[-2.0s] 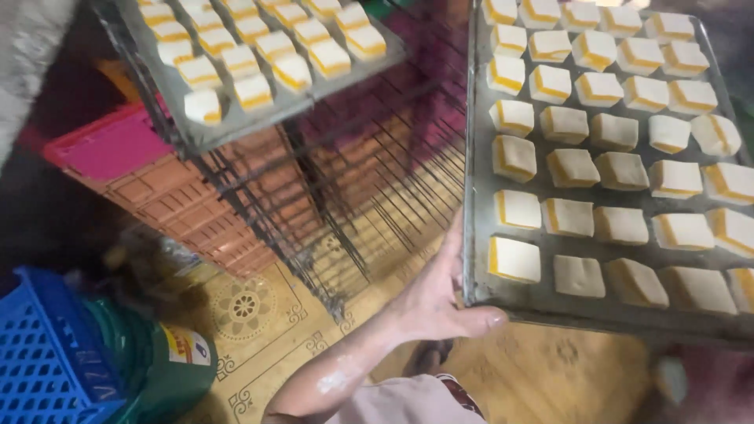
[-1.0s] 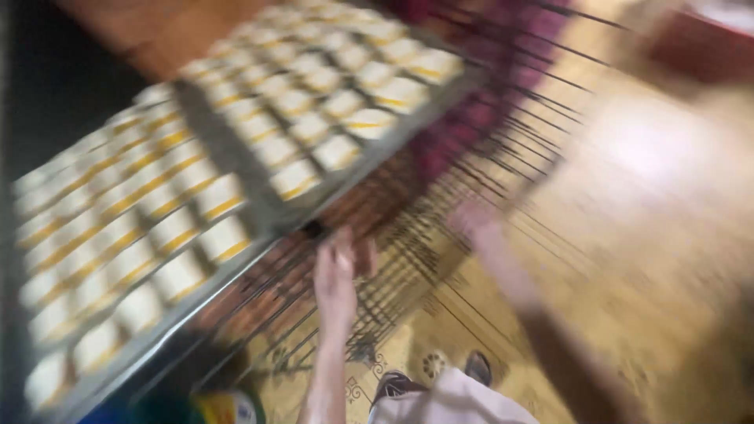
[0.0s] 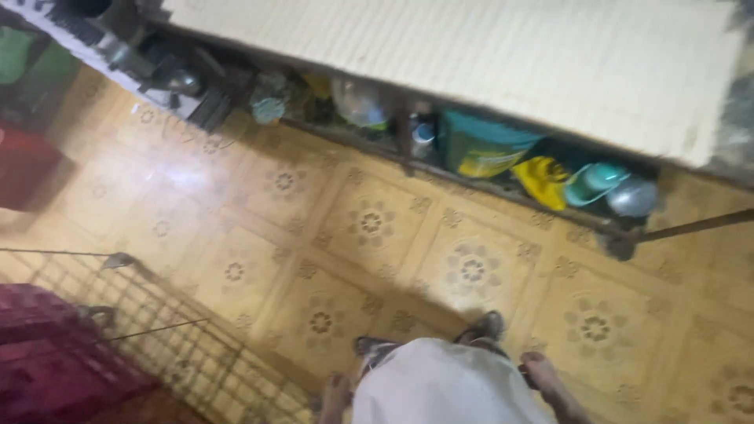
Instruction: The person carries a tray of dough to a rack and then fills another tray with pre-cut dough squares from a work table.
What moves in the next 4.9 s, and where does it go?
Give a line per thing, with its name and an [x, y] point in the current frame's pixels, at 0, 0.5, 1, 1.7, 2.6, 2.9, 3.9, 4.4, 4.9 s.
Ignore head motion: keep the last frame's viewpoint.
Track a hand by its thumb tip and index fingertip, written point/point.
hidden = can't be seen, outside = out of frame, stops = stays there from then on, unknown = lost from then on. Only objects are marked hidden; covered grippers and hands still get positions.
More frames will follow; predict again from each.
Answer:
strip of yellow-filled dough squares: hidden hidden hidden [737, 48] [737, 48] [737, 48] outside outside outside
left hand: [353, 381]/[351, 377] [522, 255]/[518, 254] outside/[749, 167] outside outside outside outside/[747, 47] outside outside
right hand: [523, 357]/[528, 362] [661, 324]/[657, 325] [738, 374]/[737, 374] outside outside outside outside outside outside

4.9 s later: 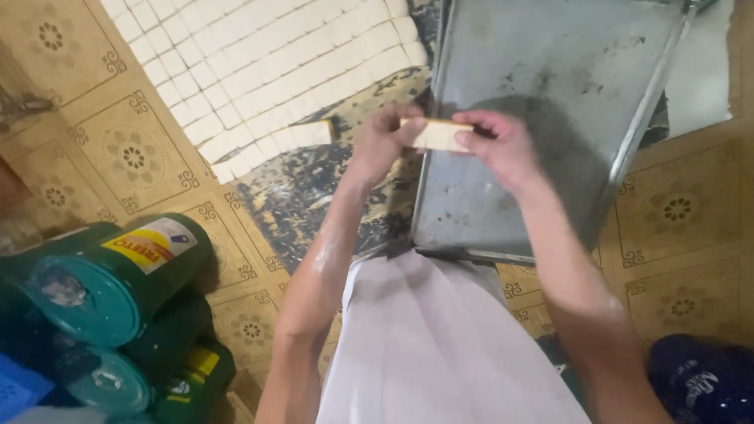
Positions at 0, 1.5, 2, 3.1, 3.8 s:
strip of yellow-filled dough squares: [438, 134] [469, 59] [535, 47] hidden hidden
long strip of yellow-filled dough squares: [273, 146] [273, 146] [273, 146] [309, 176] [464, 128]
left hand: [430, 125]/[427, 114] [471, 48]/[466, 40] [535, 51]/[521, 15] [289, 187]/[280, 168] [503, 124]/[498, 107]
right hand: [451, 142]/[457, 115] [503, 61]/[498, 51] [550, 37]/[556, 19] [317, 196]/[321, 170] [516, 129]/[521, 108]

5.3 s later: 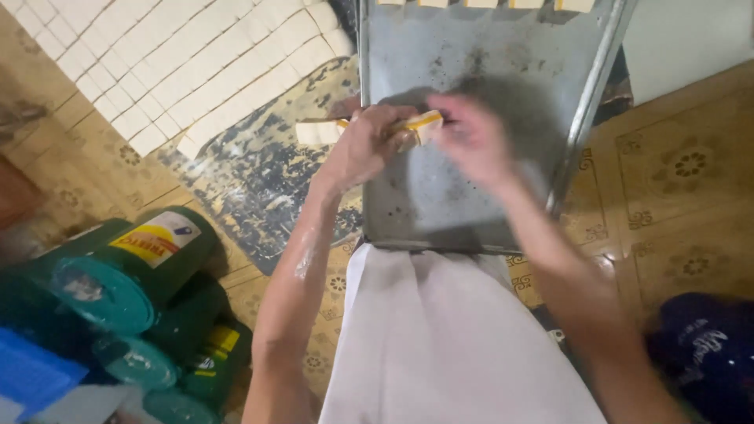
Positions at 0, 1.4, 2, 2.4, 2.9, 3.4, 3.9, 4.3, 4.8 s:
long strip of yellow-filled dough squares: [377, 127] [331, 128] [388, 156] [427, 131] [419, 137] [450, 123] [440, 131] [438, 129] [411, 151]
left hand: [408, 134]/[416, 115] [346, 132]/[348, 102] [388, 150]/[387, 123] [445, 130]/[437, 115] [429, 132]/[440, 104] [457, 119]/[469, 87] [432, 155]/[436, 114] [439, 134]/[437, 130] [414, 150]/[412, 138]
right hand: [445, 124]/[442, 101] [428, 47]/[429, 30] [420, 141]/[425, 111] [454, 137]/[455, 123] [487, 70]/[490, 44] [533, 53]/[537, 34] [474, 131]/[475, 102] [583, 70]/[591, 54] [425, 152]/[425, 133]

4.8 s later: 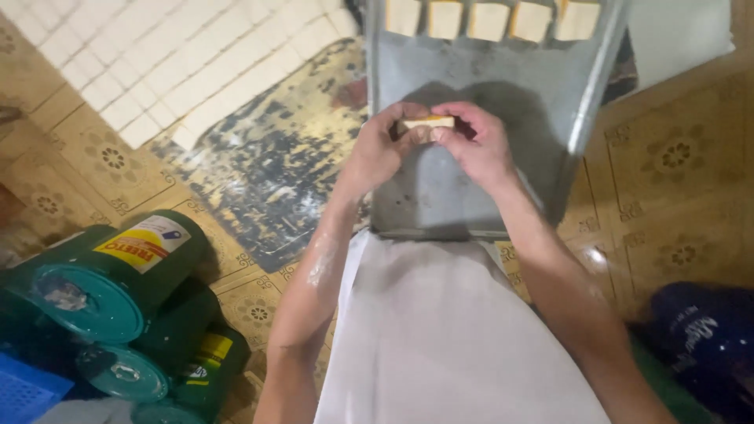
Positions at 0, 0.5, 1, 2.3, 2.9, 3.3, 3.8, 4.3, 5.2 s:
long strip of yellow-filled dough squares: [425, 124] [368, 104] hidden hidden hidden hidden hidden hidden hidden
strip of yellow-filled dough squares: hidden [316, 31] [316, 31] [265, 60] [343, 146] [427, 131] [445, 123] [467, 110] hidden
left hand: [426, 125]/[423, 114] [366, 111]/[363, 87] [374, 99]/[374, 76] [255, 63]/[267, 45] [336, 137]/[338, 113] [432, 134]/[423, 115] [441, 128]/[440, 107] [469, 115]/[465, 94] [291, 129]/[288, 107]
right hand: [435, 129]/[435, 109] [395, 80]/[401, 58] [439, 91]/[441, 77] [253, 81]/[276, 40] [343, 147]/[349, 114] [437, 140]/[441, 121] [486, 75]/[491, 56] [515, 88]/[516, 68] [367, 144]/[364, 135]

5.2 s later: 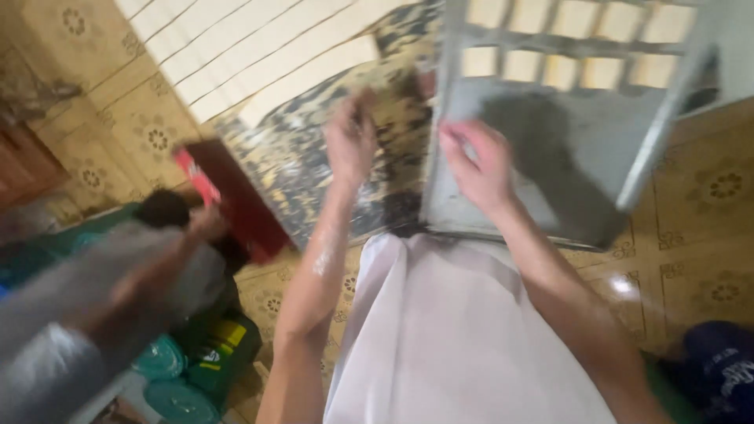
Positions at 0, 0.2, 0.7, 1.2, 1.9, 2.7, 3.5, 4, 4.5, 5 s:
strip of yellow-filled dough squares: [342, 57] [342, 57] [326, 87] [386, 152] [416, 127] [488, 136] [542, 110] stops
strip of yellow-filled dough squares: [273, 94] [273, 94] [273, 94] [273, 94] [273, 94] [273, 94] [273, 94] [315, 142] [485, 171] [489, 174]
left hand: [368, 112]/[370, 89] [294, 84]/[290, 56] [289, 83]/[289, 70] [347, 120]/[350, 100] [429, 136]/[411, 115] [491, 151]/[487, 123] [269, 136]/[238, 119] [281, 171]/[263, 138] [484, 178]/[486, 161] [491, 183]/[489, 167]
right hand: [445, 131]/[443, 122] [356, 56]/[374, 42] [295, 99]/[305, 64] [369, 146]/[378, 121] [464, 137]/[475, 121] [518, 128]/[520, 111] [354, 139]/[359, 132] [313, 149]/[325, 108] [495, 186]/[504, 164] [594, 143]/[621, 118]

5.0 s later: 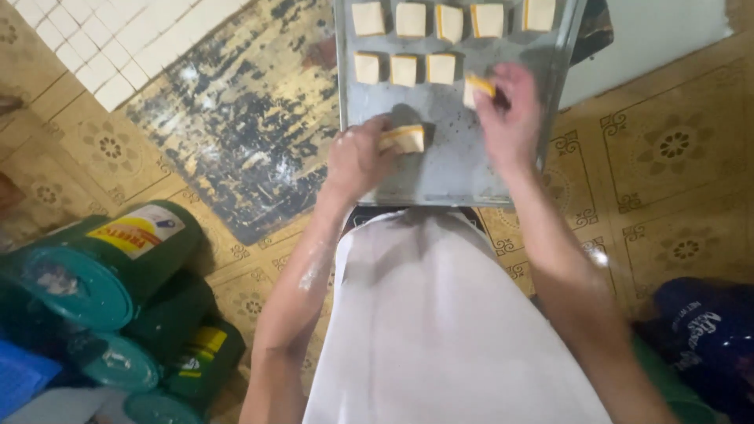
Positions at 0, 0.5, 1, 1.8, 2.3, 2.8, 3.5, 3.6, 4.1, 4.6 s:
strip of yellow-filled dough squares: [401, 140] [442, 126] [423, 151] [351, 144] [358, 133] [428, 130] [437, 113] stops
strip of yellow-filled dough squares: hidden hidden hidden hidden hidden hidden outside outside outside [218, 16]
left hand: [393, 146]/[390, 130] [447, 129]/[449, 115] [421, 154]/[424, 137] [347, 141]/[348, 127] [355, 124]/[350, 116] [420, 145]/[408, 115] [218, 20]/outside [210, 1]/outside outside outside
right hand: [478, 93]/[499, 65] [459, 147]/[461, 139] [448, 141]/[451, 129] [347, 152]/[347, 141] [372, 157]/[364, 151] [431, 135]/[434, 123] [259, 10]/outside outside outside [202, 31]/[196, 11]

